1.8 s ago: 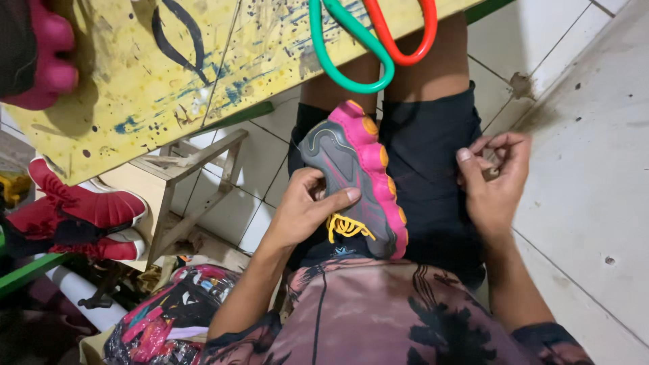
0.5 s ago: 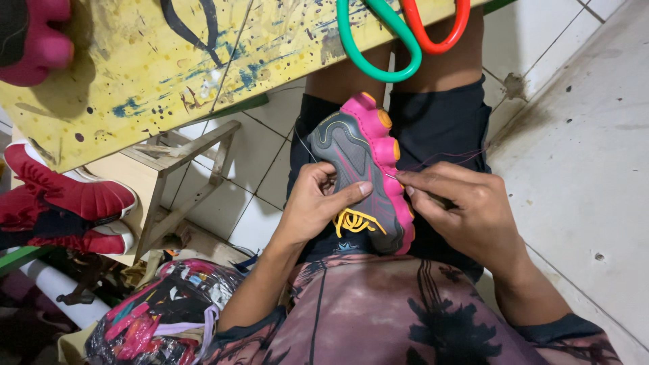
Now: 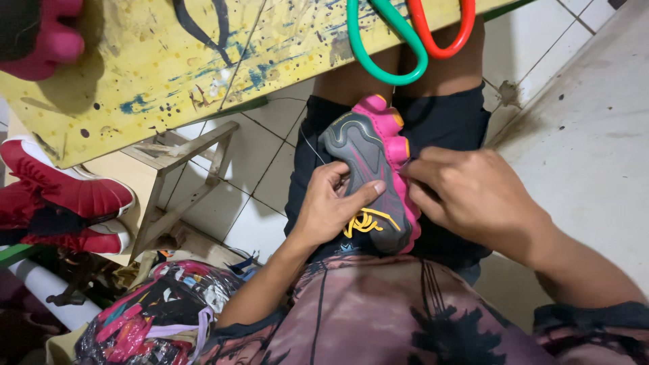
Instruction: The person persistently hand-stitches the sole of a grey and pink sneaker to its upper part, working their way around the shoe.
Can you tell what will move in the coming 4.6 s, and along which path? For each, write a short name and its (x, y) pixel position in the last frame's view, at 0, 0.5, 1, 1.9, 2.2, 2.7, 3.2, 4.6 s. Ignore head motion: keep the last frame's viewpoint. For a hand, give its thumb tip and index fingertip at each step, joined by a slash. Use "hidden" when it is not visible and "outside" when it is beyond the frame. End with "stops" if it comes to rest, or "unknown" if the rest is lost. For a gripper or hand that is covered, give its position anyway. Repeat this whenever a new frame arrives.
grey and pink sneaker with yellow laces: (370, 175) (368, 177) (378, 175) (382, 177) (383, 174) (379, 173) (376, 175) (359, 181)
stitching awl: (414, 182) (409, 180) hidden hidden hidden (432, 183) (444, 192) hidden
thin pink thread: hidden hidden hidden hidden (445, 157) (450, 159) (426, 181) (441, 169)
left hand: (382, 184)/(343, 196) (383, 187)/(347, 199) (326, 193)/(331, 197) (363, 183)/(370, 186) (369, 180)/(376, 178) (374, 181)/(364, 190) (357, 177)/(350, 183) (340, 195)/(320, 204)
right hand: (410, 189)/(415, 183) (394, 180)/(405, 180) (429, 178)/(424, 172) (421, 179)/(422, 178) (424, 175)/(414, 170) (442, 190)/(437, 195) (450, 202)/(439, 161) (599, 136)/(609, 116)

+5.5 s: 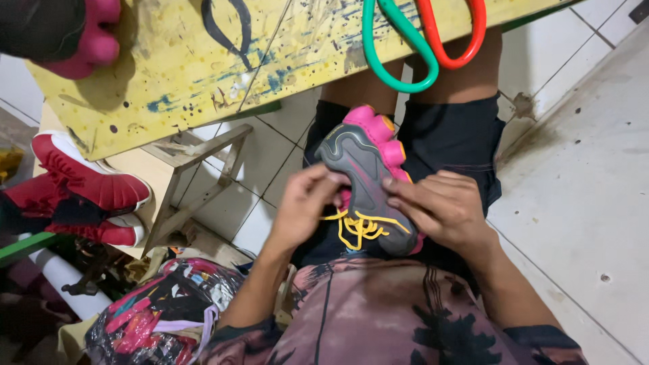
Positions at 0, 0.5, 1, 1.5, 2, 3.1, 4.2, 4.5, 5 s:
grey and pink sneaker with yellow laces: (369, 180) (378, 183) (372, 181) (370, 185) (370, 184) (369, 181) (368, 182) (372, 184) (369, 196)
stitching awl: hidden hidden hidden (528, 175) (430, 212) (417, 196) (410, 187) hidden hidden
left hand: (336, 174)/(348, 175) (370, 194)/(360, 209) (367, 196)/(363, 212) (380, 206)/(338, 214) (381, 204)/(379, 202) (380, 202)/(369, 209) (378, 204)/(356, 213) (348, 196)/(347, 195) (365, 189)/(361, 195)
right hand: (387, 197)/(388, 192) (397, 199)/(421, 196) (390, 196)/(413, 196) (521, 142)/(540, 154) (418, 208)/(407, 194) (418, 197)/(403, 188) (403, 191)/(410, 189) (416, 198)/(404, 177) (392, 203)/(396, 183)

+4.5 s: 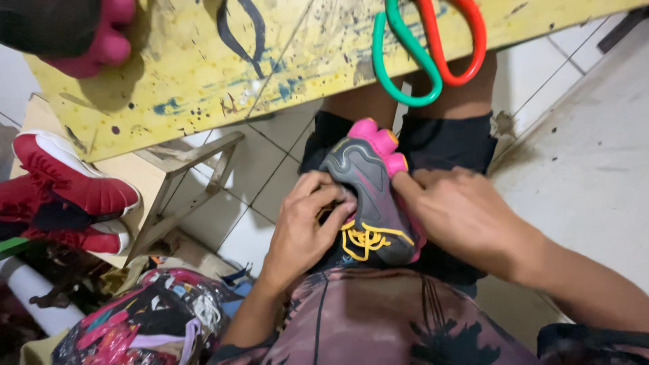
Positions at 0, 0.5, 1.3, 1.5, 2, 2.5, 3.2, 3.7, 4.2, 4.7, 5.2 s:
grey and pink sneaker with yellow laces: (375, 191) (370, 202) (381, 202) (381, 203) (380, 193) (378, 191) (372, 195) (370, 194) (365, 191) (375, 194) (371, 194)
stitching awl: hidden hidden hidden (450, 178) (435, 208) (428, 184) (422, 192) (418, 197) hidden hidden hidden
thin pink thread: hidden hidden hidden (432, 176) (431, 181) (425, 171) (447, 187) hidden hidden hidden hidden
left hand: (354, 202)/(352, 201) (366, 196)/(363, 201) (374, 201)/(373, 206) (372, 209)/(368, 216) (367, 199)/(359, 200) (365, 200)/(361, 202) (358, 209)/(339, 222) (340, 201)/(340, 221) (342, 204)/(355, 199) (377, 208)/(385, 209) (358, 210)/(357, 228)
right hand: (416, 206)/(405, 185) (394, 210)/(398, 191) (428, 211)/(407, 194) (476, 178)/(469, 173) (444, 194)/(438, 204) (440, 192)/(429, 188) (545, 186)/(534, 189) (398, 217)/(426, 207) (396, 214)/(387, 209) (405, 211)/(416, 211) (402, 208)/(412, 206)

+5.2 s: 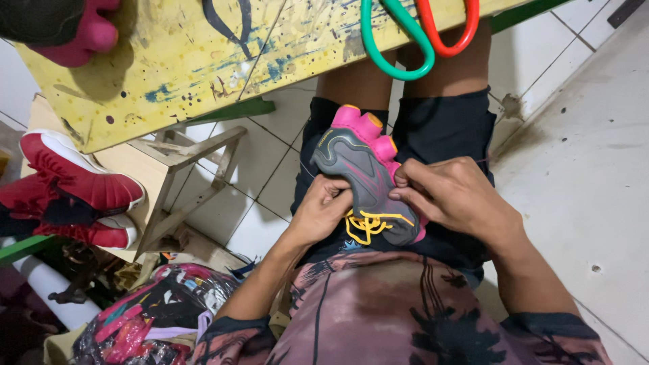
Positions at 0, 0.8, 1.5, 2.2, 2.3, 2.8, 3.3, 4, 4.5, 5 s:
grey and pink sneaker with yellow laces: (367, 176) (378, 167) (372, 163) (366, 160) (366, 162) (359, 161) (365, 165) (374, 169) (374, 169) (381, 166)
stitching awl: hidden (511, 157) (421, 185) hidden hidden hidden hidden hidden hidden hidden
left hand: (355, 193)/(354, 211) (388, 191)/(383, 190) (389, 189)/(383, 195) (388, 188)/(378, 192) (388, 187)/(379, 188) (382, 187)/(352, 199) (350, 186)/(352, 186) (379, 178)/(376, 184) (373, 177)/(375, 185) (342, 172)/(348, 172)
right hand: (399, 189)/(409, 186) (492, 132)/(522, 129) (423, 187)/(413, 181) (415, 195)/(417, 186) (418, 194)/(416, 190) (383, 181)/(398, 173) (423, 179)/(411, 167) (404, 177)/(411, 169) (400, 179)/(407, 171) (425, 174)/(420, 170)

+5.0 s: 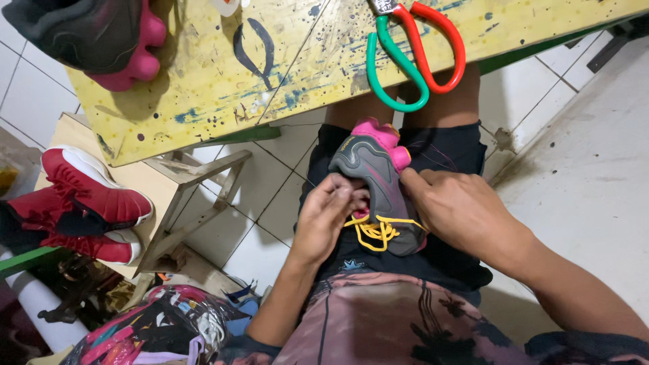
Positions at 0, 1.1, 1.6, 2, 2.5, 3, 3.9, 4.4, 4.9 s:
grey and pink sneaker with yellow laces: (381, 187) (379, 186) (387, 184) (385, 186) (381, 189) (370, 193) stops
stitching awl: hidden hidden hidden (440, 199) (443, 203) hidden hidden (399, 176) (428, 197)
thin pink thread: (438, 155) (438, 155) (441, 160) (430, 186) (427, 197) (428, 156) (407, 172) (395, 181) (423, 198)
left hand: (346, 191)/(351, 191) (378, 195)/(373, 212) (377, 195)/(381, 199) (374, 200)/(359, 214) (365, 198)/(361, 209) (361, 210)/(362, 214) (356, 211)/(354, 214) stops
right hand: (421, 195)/(416, 191) (408, 191)/(414, 191) (435, 199)/(429, 194) (456, 195)/(453, 206) (447, 218)/(423, 174) (408, 184)/(393, 169) (404, 178)/(389, 168) (410, 187)/(398, 174) (452, 216)/(449, 232)

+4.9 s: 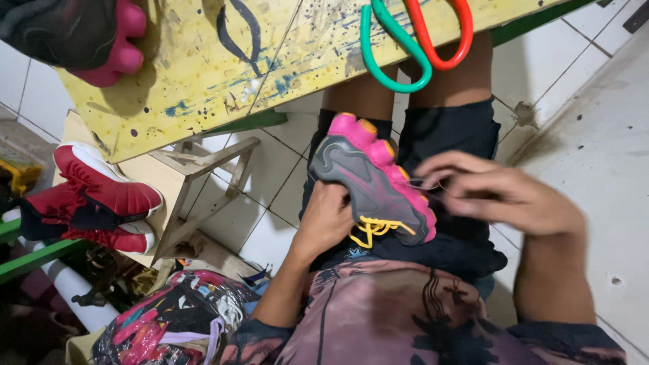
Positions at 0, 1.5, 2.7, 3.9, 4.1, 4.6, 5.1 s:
stitching awl: (430, 185) hidden hidden (429, 199) (430, 199) (426, 197) (426, 196)
thin pink thread: (426, 186) hidden hidden (451, 159) stops
left hand: (356, 196)/(354, 202) (371, 197)/(375, 196) (358, 197)/(362, 212) (384, 197)/(385, 198) (384, 199)/(383, 201) (383, 197)/(383, 200) (385, 195)/(371, 209)
right hand: (456, 205)/(453, 221) (405, 195)/(409, 172) (415, 198)/(417, 168) (422, 197)/(406, 183) (422, 196)/(406, 182) (423, 196)/(405, 182) (417, 196)/(426, 194)

